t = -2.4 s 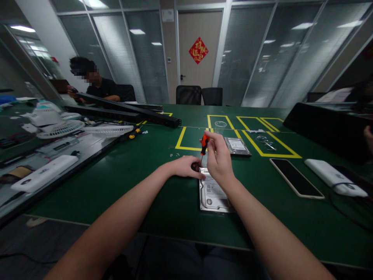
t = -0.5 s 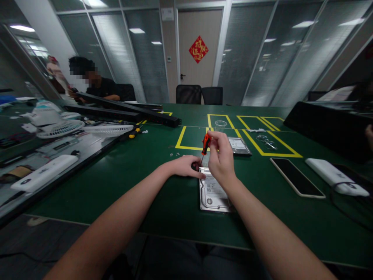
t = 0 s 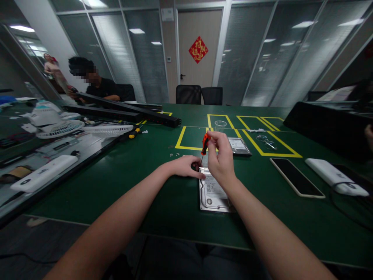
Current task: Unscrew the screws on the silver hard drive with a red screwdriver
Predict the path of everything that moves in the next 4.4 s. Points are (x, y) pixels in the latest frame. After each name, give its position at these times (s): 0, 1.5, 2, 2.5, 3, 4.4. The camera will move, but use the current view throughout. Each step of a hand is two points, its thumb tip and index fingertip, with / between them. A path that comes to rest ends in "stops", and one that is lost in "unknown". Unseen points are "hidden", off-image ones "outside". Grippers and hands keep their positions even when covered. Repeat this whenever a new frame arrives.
right hand: (213, 142)/(206, 135) (209, 142)/(207, 134) (208, 142)/(207, 134) stops

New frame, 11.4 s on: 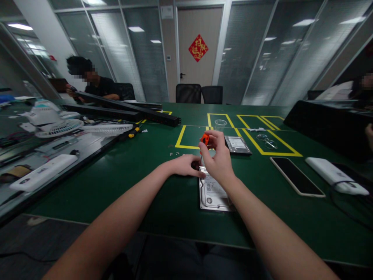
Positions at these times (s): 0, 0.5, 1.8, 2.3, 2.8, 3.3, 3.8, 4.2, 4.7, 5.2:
right hand: (202, 145)/(204, 134) (202, 145)/(204, 134) (209, 142)/(201, 133) (208, 142)/(200, 133) (207, 142)/(203, 133) (206, 142)/(204, 134) (205, 142)/(207, 134) (204, 142)/(207, 134) (209, 141)/(204, 134) (211, 140)/(204, 133)

